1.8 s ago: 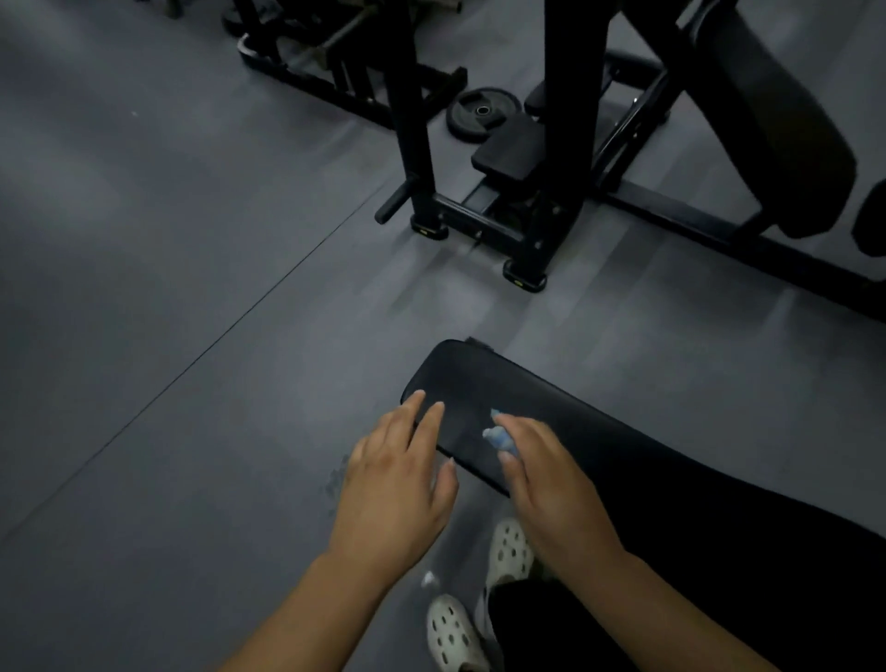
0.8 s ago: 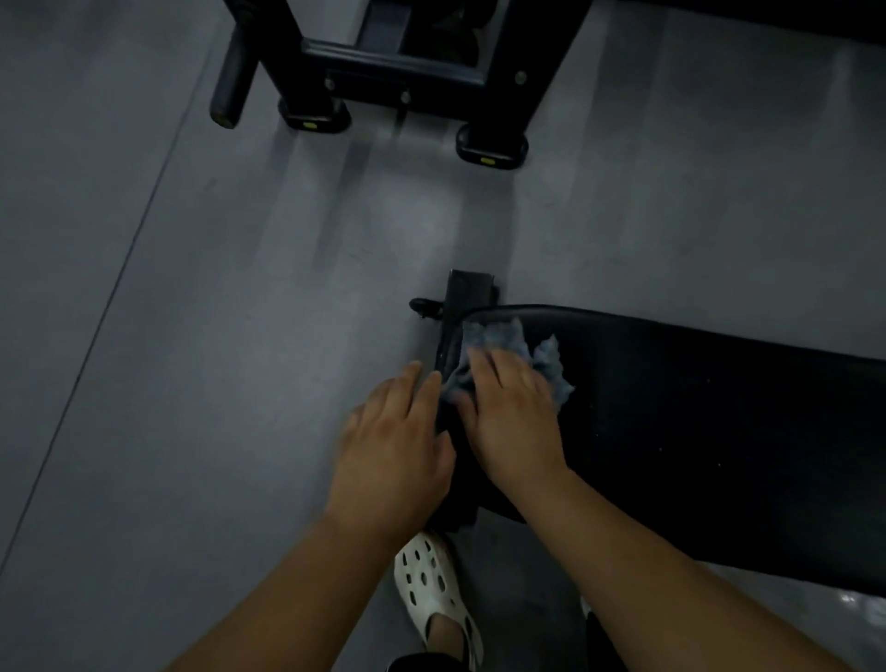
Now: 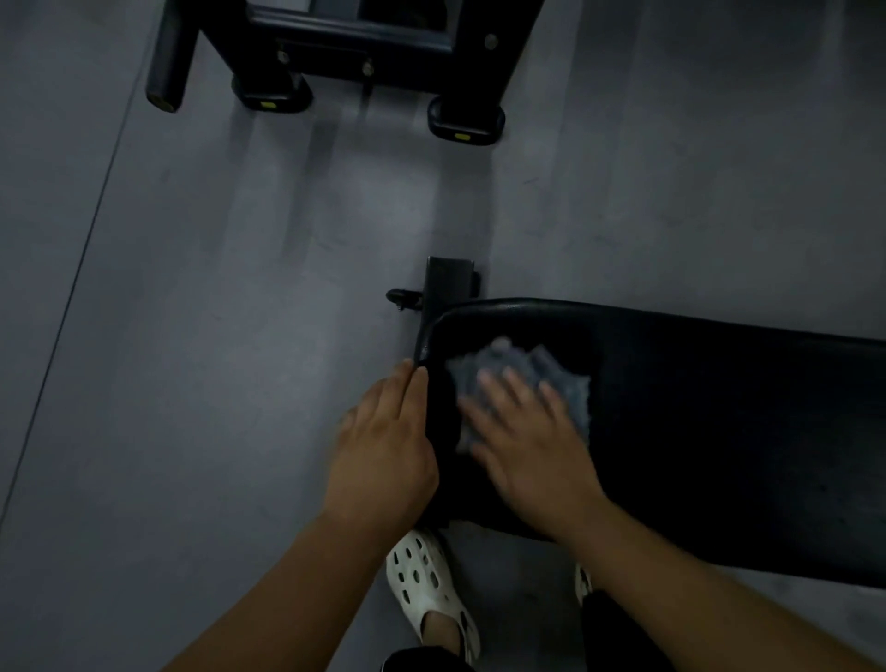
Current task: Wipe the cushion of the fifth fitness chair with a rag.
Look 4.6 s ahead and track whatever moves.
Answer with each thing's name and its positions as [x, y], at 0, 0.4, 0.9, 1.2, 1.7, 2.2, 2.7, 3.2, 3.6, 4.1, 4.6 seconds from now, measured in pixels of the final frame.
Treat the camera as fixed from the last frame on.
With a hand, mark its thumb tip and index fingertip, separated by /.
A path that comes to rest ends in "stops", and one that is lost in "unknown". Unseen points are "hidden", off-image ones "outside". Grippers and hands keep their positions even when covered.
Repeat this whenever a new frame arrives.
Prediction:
blue rag: [521, 391] [527, 403] [599, 360] [611, 401] [605, 348] [627, 458] [696, 532] [779, 449] [810, 433] [779, 366] [812, 449]
left hand: [417, 430]/[415, 376] [425, 439]/[420, 383] [452, 453]/[453, 391] [524, 442]/[516, 378] [538, 440]/[525, 369] [552, 452]/[540, 395] [587, 485]/[566, 413] [656, 502]/[634, 420] [680, 458]/[678, 406] [686, 461]/[669, 387] [749, 479]/[745, 419]
right hand: [475, 442]/[468, 395] [483, 449]/[476, 404] [547, 385]/[558, 331] [558, 449]/[551, 387] [533, 369]/[532, 314] [565, 487]/[550, 435] [673, 572]/[623, 511] [709, 460]/[707, 397] [744, 443]/[738, 382] [714, 363]/[707, 316] [755, 452]/[750, 403]

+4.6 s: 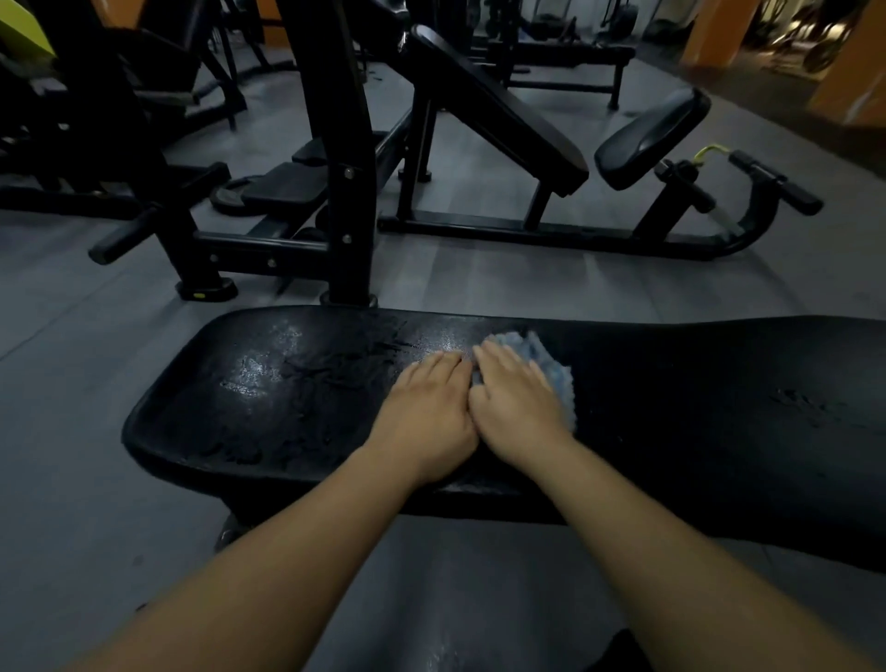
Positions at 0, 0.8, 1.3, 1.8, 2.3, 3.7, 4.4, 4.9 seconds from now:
blue rag: [527, 374] [572, 395] [568, 369] [593, 372] [681, 399] [739, 348] [807, 359] [816, 356]
left hand: [471, 395]/[469, 358] [483, 403]/[476, 371] [498, 384]/[501, 353] [519, 378]/[507, 345] [542, 399]/[535, 361] [653, 363]/[630, 325] [679, 360]/[654, 326] [744, 377]/[712, 342]
right hand: [476, 377]/[470, 345] [508, 397]/[504, 358] [512, 380]/[502, 343] [545, 375]/[532, 344] [631, 410]/[608, 365] [689, 341]/[682, 314] [764, 367]/[735, 332] [769, 364]/[738, 331]

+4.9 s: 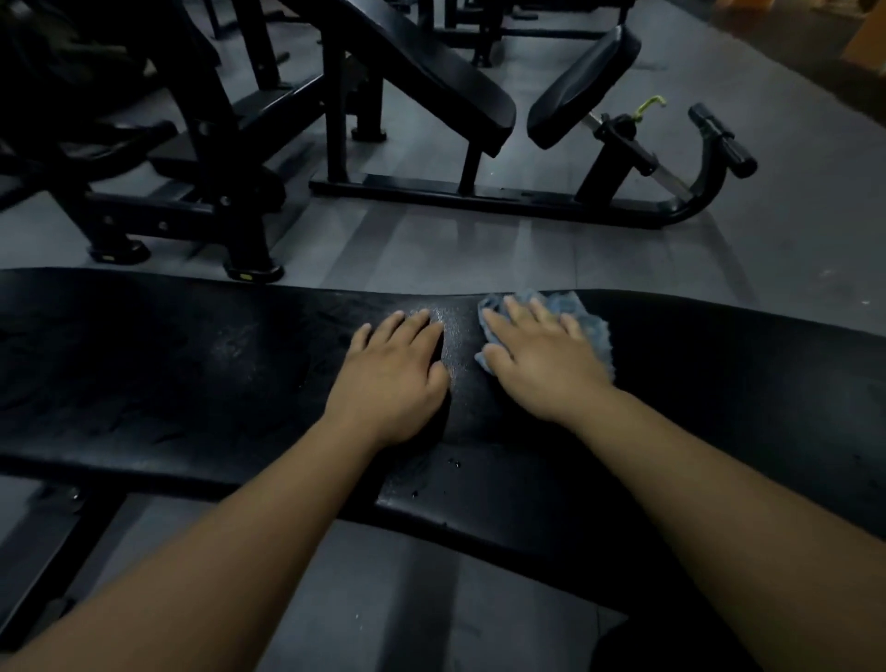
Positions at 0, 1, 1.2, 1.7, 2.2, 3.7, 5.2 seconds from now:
blue rag: [547, 335] [590, 499] [595, 445] [629, 445] [651, 416] [715, 428] outside
left hand: [440, 356]/[441, 316] [455, 409]/[447, 369] [495, 429]/[486, 383] [539, 406]/[525, 358] [565, 398]/[544, 350] [630, 424]/[617, 370] [724, 432]/[711, 385]
right hand: [487, 342]/[482, 305] [522, 551]/[500, 481] [533, 458]/[510, 398] [572, 469]/[541, 400] [610, 433]/[574, 375] [653, 433]/[632, 377] [834, 464]/[791, 396]

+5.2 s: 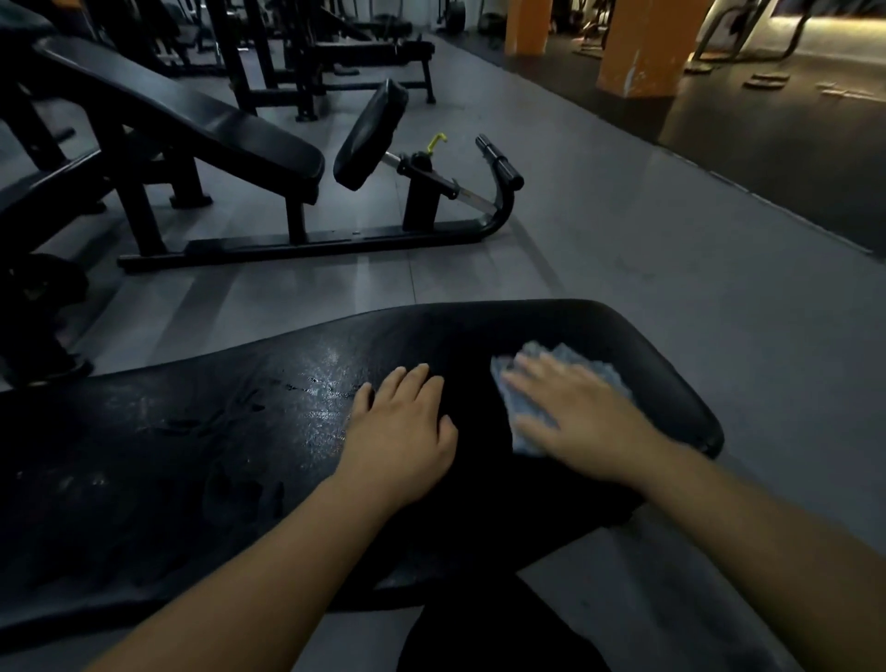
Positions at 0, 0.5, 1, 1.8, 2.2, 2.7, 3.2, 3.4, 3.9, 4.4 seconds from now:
blue rag: [558, 392] [534, 330] [560, 340] [596, 333] [609, 347] [603, 338] [596, 332] [610, 362] [640, 368] [638, 421]
left hand: [446, 411]/[441, 373] [475, 382]/[465, 344] [475, 376]/[461, 342] [551, 401]/[530, 365] [551, 364]/[538, 322] [549, 361]/[536, 321] [555, 364]/[533, 329] [539, 364]/[516, 343] [538, 363]/[516, 351] [542, 357]/[522, 336]
right hand: [516, 413]/[499, 365] [490, 330]/[484, 301] [510, 349]/[503, 315] [560, 341]/[562, 310] [592, 355]/[592, 322] [587, 344]/[590, 310] [544, 337]/[547, 304] [557, 398]/[538, 349] [635, 328]/[607, 339] [659, 339]/[648, 321]

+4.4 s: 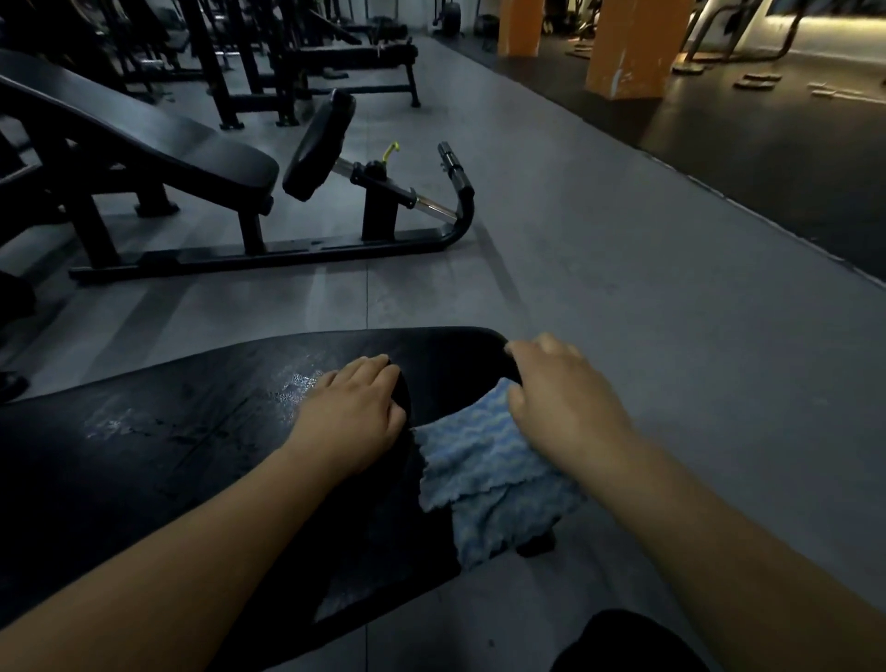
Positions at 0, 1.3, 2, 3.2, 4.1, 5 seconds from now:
blue rag: [493, 468] [472, 392] [454, 359] [437, 434] [353, 370] [310, 435]
left hand: [394, 399]/[394, 370] [407, 381]/[406, 349] [360, 391]/[354, 357] [316, 450]/[315, 412] [259, 448]/[265, 401] [233, 469]/[225, 419]
right hand: [518, 379]/[515, 357] [425, 407]/[427, 361] [409, 368]/[412, 328] [375, 456]/[381, 401] [292, 390]/[302, 349] [246, 474]/[245, 422]

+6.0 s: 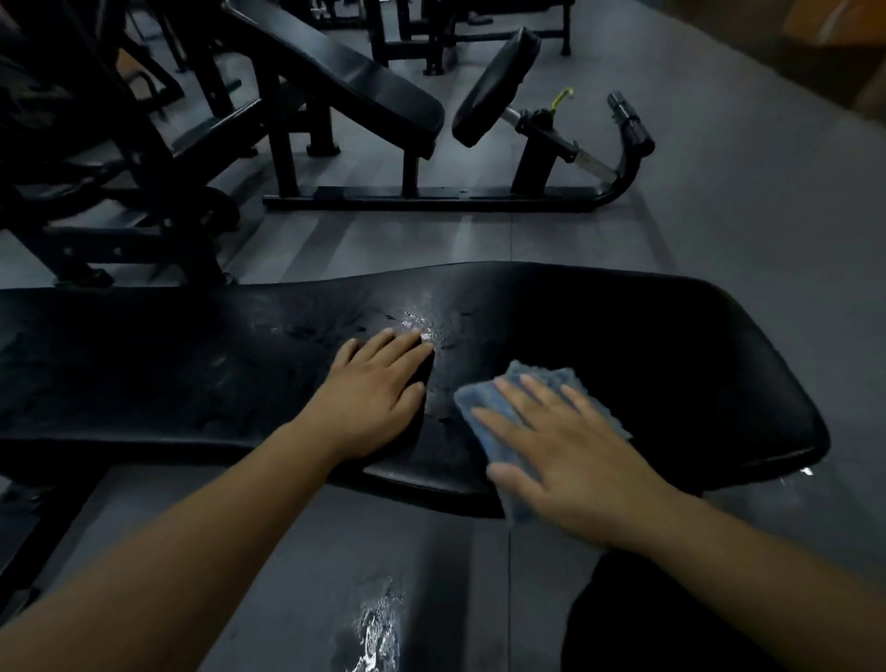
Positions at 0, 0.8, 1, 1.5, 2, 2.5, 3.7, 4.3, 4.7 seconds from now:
blue rag: [536, 427] [439, 406] [460, 346] [438, 322] [399, 334] [377, 356] [338, 340] [334, 361] [304, 396]
left hand: [423, 385]/[431, 342] [362, 364]/[379, 324] [354, 360]/[372, 323] [342, 358]/[359, 319] [335, 351]/[344, 310] [312, 354]/[329, 313] [277, 358]/[291, 322] [229, 364]/[255, 327] [219, 362]/[247, 325]
right hand: [494, 459]/[479, 393] [392, 423]/[419, 374] [401, 347]/[440, 314] [389, 334]/[404, 297] [355, 350]/[358, 310] [332, 378]/[335, 336] [294, 353]/[302, 316] [300, 385]/[306, 340] [261, 432]/[265, 374]

